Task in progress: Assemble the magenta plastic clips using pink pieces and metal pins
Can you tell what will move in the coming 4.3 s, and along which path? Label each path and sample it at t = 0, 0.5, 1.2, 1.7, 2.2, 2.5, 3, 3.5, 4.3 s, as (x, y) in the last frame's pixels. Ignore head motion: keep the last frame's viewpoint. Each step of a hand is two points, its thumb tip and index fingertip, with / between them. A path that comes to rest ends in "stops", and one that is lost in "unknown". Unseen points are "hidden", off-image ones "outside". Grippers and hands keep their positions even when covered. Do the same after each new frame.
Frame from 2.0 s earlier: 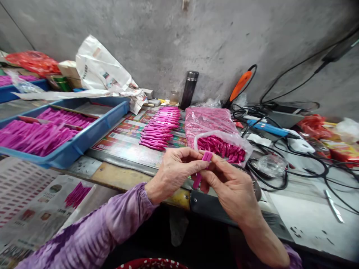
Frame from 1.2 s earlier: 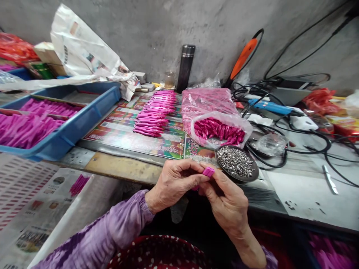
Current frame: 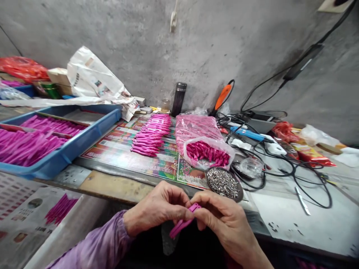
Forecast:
magenta plastic clip body: (185, 220) (190, 196) (179, 194) (177, 194) (175, 195) (177, 202) (181, 219) (181, 232) (174, 246)
shiny pink pointed piece: hidden hidden hidden hidden hidden (197, 193) (199, 217) (199, 228) (186, 244)
left hand: (201, 217)/(191, 218) (189, 202)/(193, 200) (177, 197)/(181, 197) (175, 196)/(180, 196) (175, 197)/(178, 199) (178, 206)/(181, 205) (181, 222)/(185, 220) (182, 233)/(186, 234) (176, 246)/(181, 248)
right hand: (193, 205)/(189, 209) (189, 193)/(188, 197) (200, 156)/(199, 160) (199, 159)/(200, 164) (200, 161)/(200, 161) (196, 194)/(194, 185) (195, 218)/(193, 214) (192, 230)/(190, 224) (181, 244)/(180, 244)

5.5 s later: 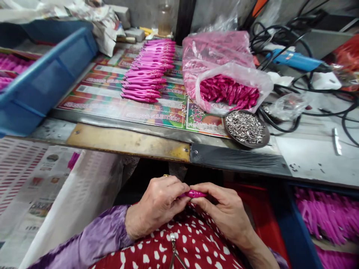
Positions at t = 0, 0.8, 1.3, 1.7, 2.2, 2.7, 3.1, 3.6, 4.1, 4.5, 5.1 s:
magenta plastic clip body: (184, 195) (191, 170) (190, 168) (189, 173) (196, 181) (195, 182) (196, 179) (196, 175) (197, 171) stops
shiny pink pointed piece: (197, 194) (204, 169) (203, 167) (204, 172) (202, 181) (200, 181) (198, 180) (219, 181) (207, 170) (206, 169) (204, 170)
left hand: (188, 193)/(189, 194) (191, 167)/(195, 169) (190, 166)/(194, 168) (190, 172)/(195, 173) (194, 179)/(196, 184) (192, 179)/(193, 185) (190, 179)/(194, 183) (196, 180)/(204, 181) (195, 169)/(200, 170) (194, 169)/(198, 171) (191, 170)/(194, 173)
right hand: (192, 194)/(189, 192) (256, 144)/(251, 141) (252, 143)/(247, 141) (252, 146)/(248, 150) (208, 175)/(209, 183) (206, 174)/(205, 182) (205, 176)/(201, 183) (203, 172)/(197, 185) (255, 143)/(249, 139) (248, 141)/(244, 141) (248, 137)/(243, 143)

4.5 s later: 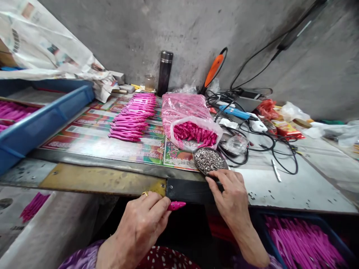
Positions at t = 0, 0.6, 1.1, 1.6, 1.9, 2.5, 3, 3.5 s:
magenta plastic clip body: (169, 206) (168, 208) (166, 209) (167, 214) (168, 215) hidden hidden hidden
shiny pink pointed piece: (178, 205) (177, 206) (176, 207) (173, 213) (172, 215) (172, 213) (170, 212) hidden
left hand: (168, 205)/(171, 207) (165, 207)/(169, 210) (163, 210)/(167, 212) (164, 216)/(167, 220) (166, 216)/(167, 222) (164, 214)/(165, 219) (162, 212)/(164, 217) (161, 211)/(162, 217)
right hand: (210, 175)/(209, 174) (210, 172)/(209, 176) (213, 176)/(211, 178) (181, 209)/(178, 217) (179, 211)/(176, 220) (177, 212)/(172, 217) (176, 210)/(172, 216) (172, 217)/(164, 212)

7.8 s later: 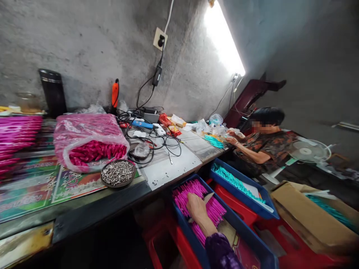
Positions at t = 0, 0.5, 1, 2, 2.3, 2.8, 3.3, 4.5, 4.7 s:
magenta plastic clip half: hidden hidden outside outside outside outside outside (8, 203) (11, 191)
magenta plastic clip half: hidden hidden (147, 206) outside outside outside outside (14, 202) (17, 190)
right hand: (185, 199)/(188, 200) (185, 202)/(188, 204) (144, 207)/(146, 211) outside/(27, 261) outside/(33, 254) outside/(36, 251) outside/(34, 252) (5, 205)/(4, 183) outside/(4, 178)

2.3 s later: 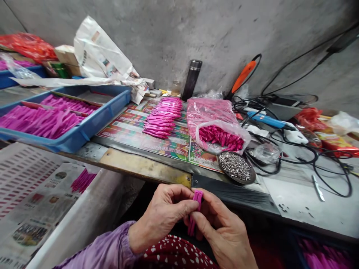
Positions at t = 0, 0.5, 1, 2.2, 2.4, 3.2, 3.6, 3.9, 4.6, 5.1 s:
magenta plastic clip half: (194, 206) (194, 207) (193, 206) (201, 155) (203, 148) (202, 185) (211, 186) (210, 180) (186, 172) (186, 173)
magenta plastic clip half: (197, 208) (197, 208) (197, 208) (204, 156) (206, 149) (205, 187) (213, 189) (212, 184) (187, 175) (187, 175)
left hand: (205, 203)/(199, 207) (204, 202)/(198, 208) (203, 201)/(199, 207) (215, 147)/(207, 152) (217, 140)/(209, 145) (217, 180)/(209, 183) (217, 195)/(213, 190) (210, 187)/(209, 187) (185, 174)/(189, 176) (185, 174)/(189, 176)
right hand: (192, 208)/(189, 191) (193, 210)/(190, 190) (191, 209)/(189, 190) (199, 155)/(196, 140) (200, 148)/(197, 136) (208, 179)/(203, 165) (212, 186)/(211, 187) (212, 180)/(210, 183) (223, 142)/(224, 141) (231, 141)/(227, 142)

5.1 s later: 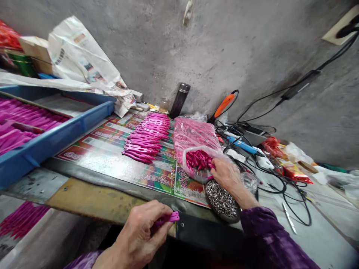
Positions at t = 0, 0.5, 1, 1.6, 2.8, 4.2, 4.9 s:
magenta plastic clip half: (171, 216) (174, 236) (179, 262) (176, 268) outside (171, 249) (172, 253)
magenta plastic clip half: (172, 219) (176, 241) (180, 267) outside outside (172, 251) (172, 255)
shiny pink pointed piece: hidden (211, 227) (208, 261) outside outside (184, 249) (185, 253)
left hand: (170, 219)/(174, 221) (173, 242)/(179, 243) (177, 267)/(184, 268) outside outside (172, 245)/(176, 250) (172, 252)/(177, 254)
right hand: (215, 167)/(211, 167) (209, 227)/(205, 221) (201, 263)/(198, 252) outside/(191, 263) outside (223, 217)/(219, 209) (223, 215)/(220, 216)

